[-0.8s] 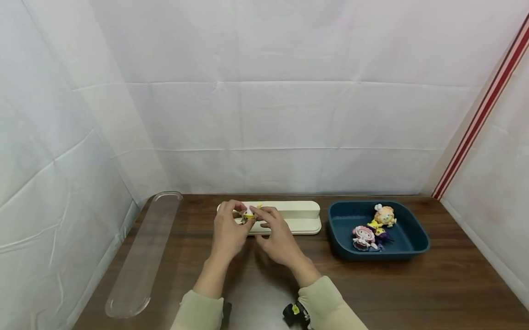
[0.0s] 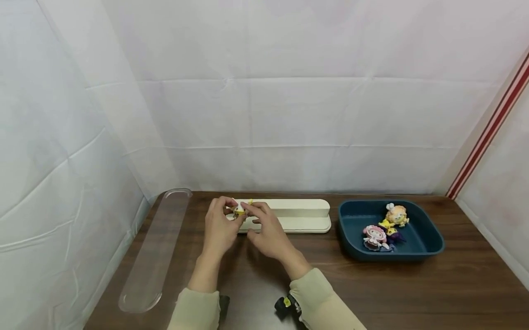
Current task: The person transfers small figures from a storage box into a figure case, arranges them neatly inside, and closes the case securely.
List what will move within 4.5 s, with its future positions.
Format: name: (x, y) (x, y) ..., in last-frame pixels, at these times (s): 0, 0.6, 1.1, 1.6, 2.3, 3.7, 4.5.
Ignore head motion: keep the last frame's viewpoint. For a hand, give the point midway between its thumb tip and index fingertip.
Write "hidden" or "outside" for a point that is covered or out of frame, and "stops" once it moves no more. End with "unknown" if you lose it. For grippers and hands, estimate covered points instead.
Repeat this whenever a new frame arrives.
left hand: (238, 208) (232, 209) (233, 209) (232, 208) (232, 210) (232, 210) (227, 209)

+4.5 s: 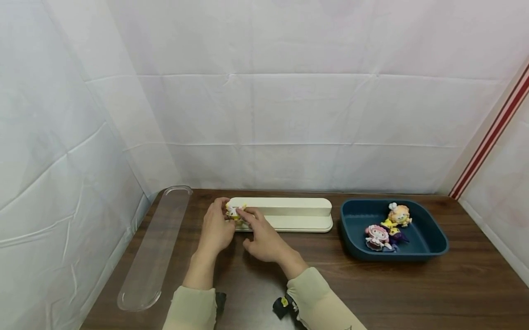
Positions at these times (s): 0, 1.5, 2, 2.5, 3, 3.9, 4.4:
left hand: (228, 207) (233, 203) (245, 202) (257, 203) (271, 204) (302, 208) (323, 211)
right hand: (238, 220) (242, 216) (249, 213) (263, 210) (276, 210) (305, 212) (325, 213)

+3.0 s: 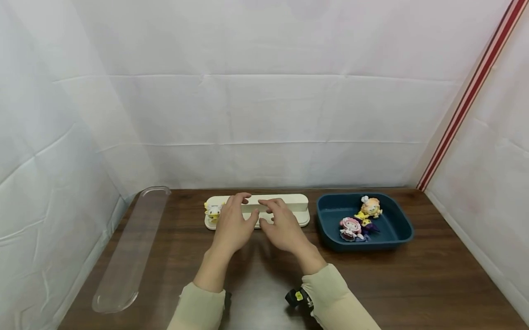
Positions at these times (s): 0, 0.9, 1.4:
left hand: (250, 201) (280, 204) (300, 206)
right hand: (255, 207) (283, 208) (301, 208)

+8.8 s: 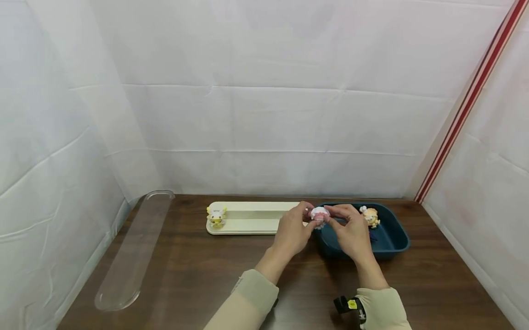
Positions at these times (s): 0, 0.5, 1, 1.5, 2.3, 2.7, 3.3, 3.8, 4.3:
pink and white figure: (320, 216) (306, 217) (294, 219) (282, 219) (268, 218) (260, 219) (248, 218) (243, 217) (242, 217)
left hand: (310, 213) (297, 214) (286, 215) (275, 214) (258, 213) (250, 214) (238, 215) stops
right hand: (317, 210) (304, 211) (292, 212) (279, 212) (265, 212) (257, 212) (246, 211) (241, 211) (237, 213)

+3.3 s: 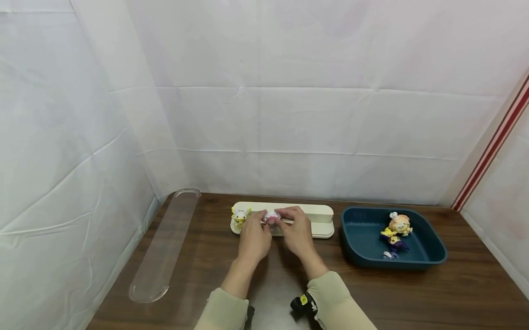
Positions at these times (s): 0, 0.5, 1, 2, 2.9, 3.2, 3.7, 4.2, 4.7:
pink and white figure: (272, 219) (267, 219) (265, 218) (267, 218) (261, 219) stops
left hand: (262, 215) (259, 215) (258, 215) (263, 215) (284, 217) (291, 216) (300, 214) (309, 213) (319, 214)
right hand: (269, 212) (264, 212) (261, 213) (264, 214) (283, 213) (290, 212) (301, 210) (315, 211) (327, 212)

